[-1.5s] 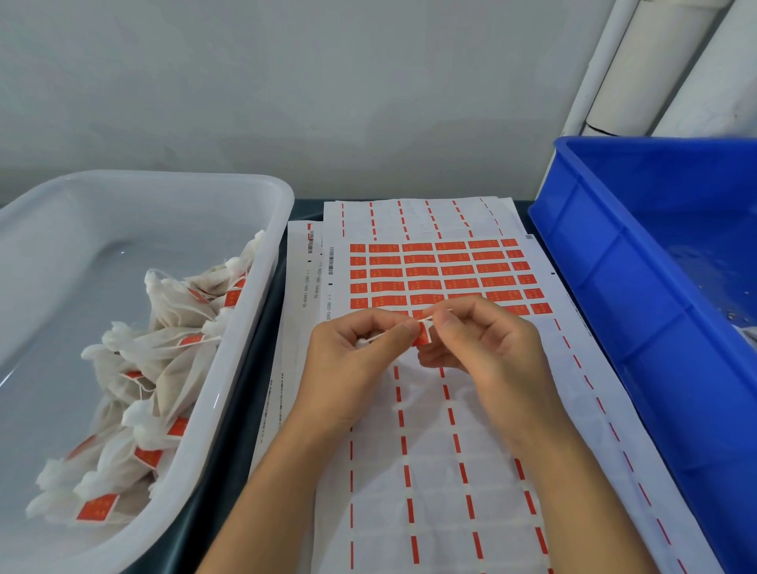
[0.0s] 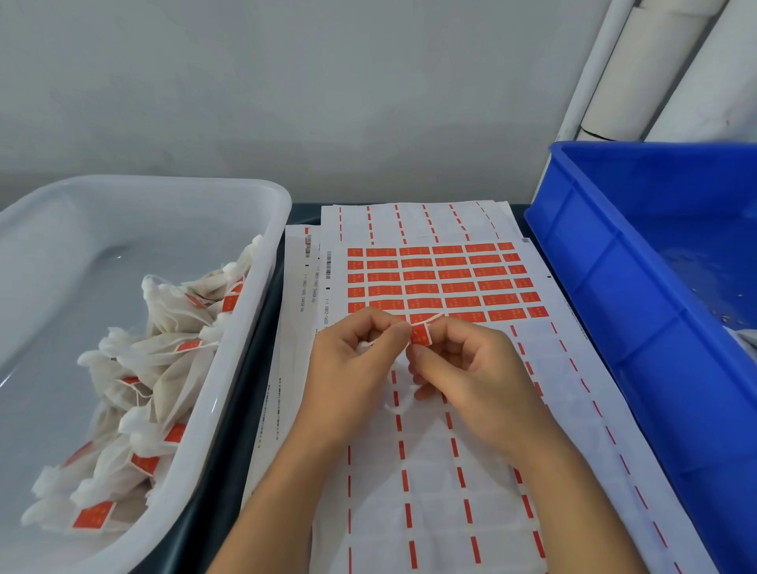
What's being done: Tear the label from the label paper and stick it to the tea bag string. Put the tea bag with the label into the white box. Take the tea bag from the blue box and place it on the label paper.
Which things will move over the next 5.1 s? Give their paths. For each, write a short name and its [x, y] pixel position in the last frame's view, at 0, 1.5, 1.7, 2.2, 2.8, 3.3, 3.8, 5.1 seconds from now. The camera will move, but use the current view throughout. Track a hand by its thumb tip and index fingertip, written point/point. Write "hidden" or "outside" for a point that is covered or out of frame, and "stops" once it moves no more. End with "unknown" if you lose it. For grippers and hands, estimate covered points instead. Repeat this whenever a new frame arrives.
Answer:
white tea bag with red label: [369, 343] [376, 349] [389, 355] [338, 322] [229, 246] [223, 253] [217, 260] [217, 260]
left hand: [402, 326]/[416, 337] [415, 330]/[418, 334] [416, 346]/[407, 332] [341, 296]/[344, 282] [208, 246]/[232, 245] [275, 254]/[306, 236] [458, 365]/[464, 337] [669, 343]/[740, 290]
right hand: [409, 345]/[404, 342] [427, 331]/[426, 335] [438, 315]/[441, 315] [359, 293]/[359, 289] [237, 236]/[239, 233] [316, 220]/[318, 232] [452, 341]/[441, 332] [698, 324]/[669, 331]

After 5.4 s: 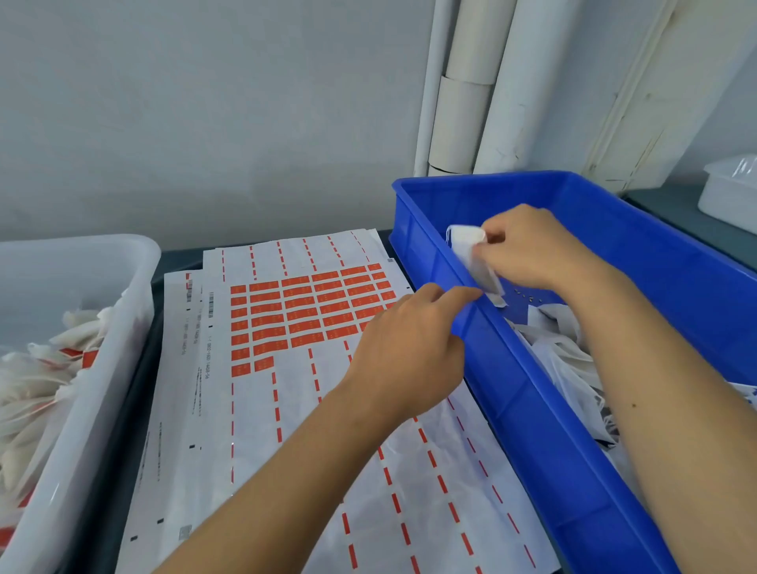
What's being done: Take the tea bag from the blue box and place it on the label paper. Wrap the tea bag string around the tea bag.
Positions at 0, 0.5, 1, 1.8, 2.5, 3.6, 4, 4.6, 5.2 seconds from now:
white drawstring tea bag: [475, 260] [325, 275] [301, 356] [284, 356] [286, 359] [274, 362] [259, 353] [245, 329] [254, 352]
left hand: [455, 322]/[476, 272] [308, 272]/[314, 266] [290, 337]/[296, 345] [284, 331]/[299, 344] [266, 335]/[309, 341] [264, 333]/[299, 342] [256, 328]/[283, 338] [240, 318]/[265, 307] [271, 335]/[283, 347]
right hand: [490, 247]/[505, 257] [344, 265]/[344, 281] [275, 324]/[279, 327] [279, 278]/[268, 291] [309, 258]/[297, 272] [270, 333]/[267, 320] [275, 305]/[268, 303] [251, 326]/[245, 324] [255, 323]/[256, 324]

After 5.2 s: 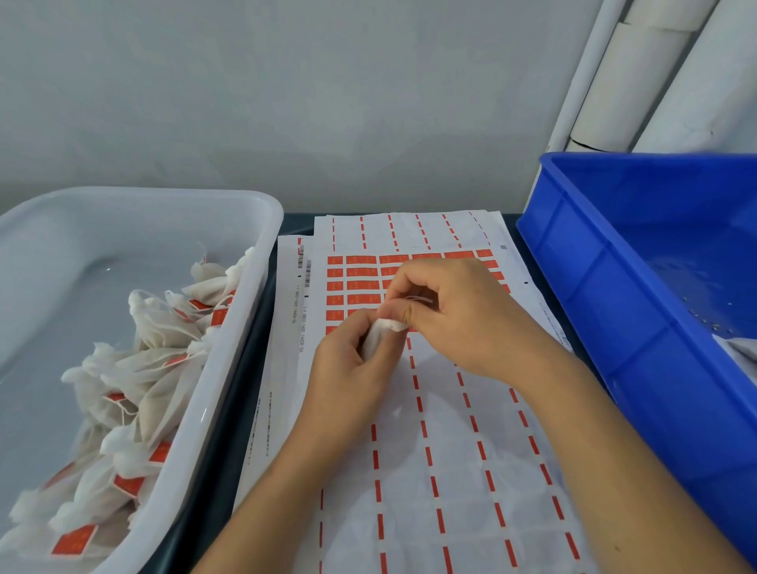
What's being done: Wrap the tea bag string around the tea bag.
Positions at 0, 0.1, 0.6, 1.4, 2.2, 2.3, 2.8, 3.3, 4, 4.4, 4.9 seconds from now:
white drawstring tea bag: [377, 337] [375, 335] [375, 339] [415, 369] [398, 349] [400, 349] [403, 349] [406, 366] [404, 366] [404, 368] [409, 375]
left hand: [398, 321]/[408, 337] [394, 319]/[403, 334] [389, 327]/[400, 344] [428, 364]/[435, 374] [416, 335]/[424, 343] [415, 336]/[424, 348] [416, 340]/[426, 352] [418, 335]/[433, 358] [414, 331]/[435, 367] [415, 336]/[433, 363] [419, 336]/[426, 357]
right hand: [383, 305]/[383, 306] [383, 307]/[386, 309] [378, 303]/[385, 311] [420, 340]/[423, 341] [431, 335]/[421, 340] [433, 333]/[423, 339] [419, 342]/[420, 328] [425, 340]/[424, 326] [424, 357]/[429, 326] [421, 355]/[429, 334] [427, 356]/[433, 349]

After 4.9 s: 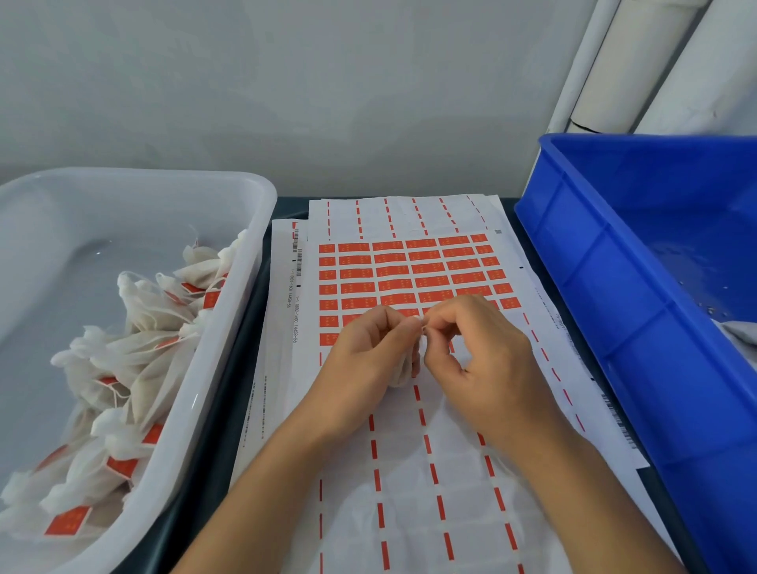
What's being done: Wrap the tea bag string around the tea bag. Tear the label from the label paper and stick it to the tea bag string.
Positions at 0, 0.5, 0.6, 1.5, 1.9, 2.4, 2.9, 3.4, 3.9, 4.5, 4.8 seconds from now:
white drawstring tea bag: [405, 357] [401, 355] [401, 355] [409, 363] [401, 357] [389, 333] [402, 340] [406, 366] [390, 366] [331, 324] [319, 308]
left hand: [414, 319]/[421, 340] [407, 320]/[419, 341] [408, 320]/[424, 335] [419, 330]/[445, 361] [412, 329]/[435, 346] [414, 316]/[425, 313] [427, 338]/[421, 317] [429, 329]/[430, 330] [373, 306]/[383, 316] [303, 277]/[315, 285] [294, 274]/[301, 274]
right hand: [423, 339]/[428, 332] [431, 327]/[437, 316] [433, 326]/[438, 317] [479, 306]/[488, 295] [488, 305]/[474, 288] [455, 308]/[446, 288] [445, 328]/[448, 319] [432, 330]/[432, 319] [479, 284]/[479, 274] [388, 329]/[406, 295] [319, 327]/[365, 301]

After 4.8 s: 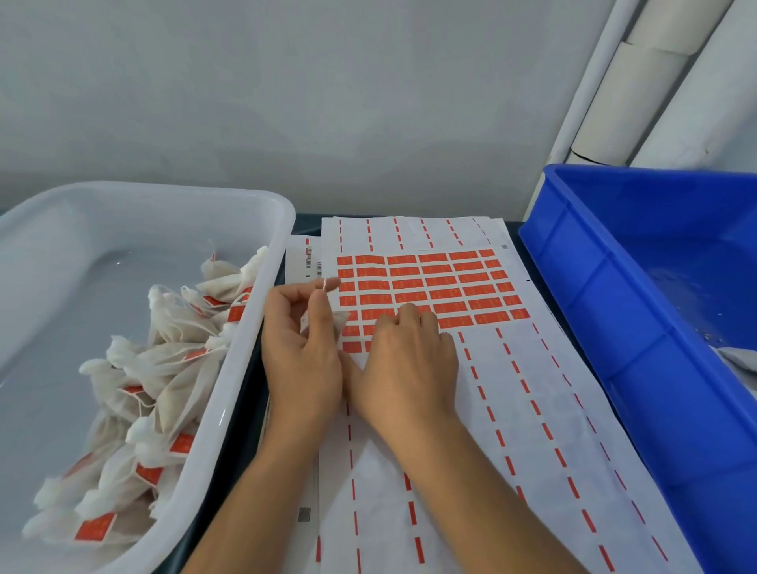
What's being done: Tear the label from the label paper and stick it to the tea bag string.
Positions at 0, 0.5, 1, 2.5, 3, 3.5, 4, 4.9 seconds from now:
white drawstring tea bag: [337, 324] [344, 327] [347, 328] hidden hidden [373, 343] [360, 344] [407, 313]
left hand: [315, 291]/[321, 292] [320, 297]/[326, 301] [324, 293]/[331, 303] [311, 297]/[323, 301] [359, 317]/[356, 324] [409, 346]/[379, 331] [376, 354]/[363, 313] [418, 344]/[377, 334]
right hand: [334, 342]/[377, 318] [340, 341]/[375, 322] [344, 337]/[365, 314] [352, 339]/[391, 322] [370, 350]/[400, 337] [408, 342]/[406, 319] [375, 347]/[368, 303] [420, 300]/[425, 300]

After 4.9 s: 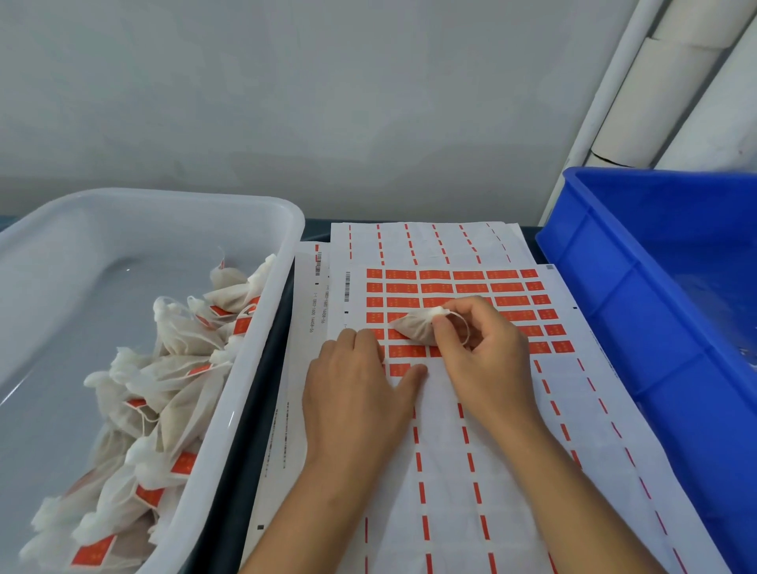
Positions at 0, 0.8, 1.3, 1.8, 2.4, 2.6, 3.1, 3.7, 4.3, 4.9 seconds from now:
white drawstring tea bag: [419, 325] [424, 323] [426, 324] [425, 323] [428, 317] [429, 317] [432, 315] [432, 315] [430, 315] [428, 320]
left hand: [430, 357]/[387, 347] [423, 358]/[392, 355] [426, 362]/[399, 366] [415, 354]/[402, 363] [420, 350]/[405, 362] [416, 347]/[402, 361] [415, 346]/[397, 348] [413, 349]/[399, 351] [413, 345]/[403, 350] [365, 334]/[363, 359]
right hand: [433, 312]/[439, 312] [443, 306]/[446, 312] [451, 305]/[453, 313] [453, 305]/[455, 312] [462, 303]/[463, 307] [464, 304]/[464, 306] [469, 308]/[469, 306] [470, 307]/[469, 305] [468, 307]/[468, 304] [457, 304]/[459, 302]

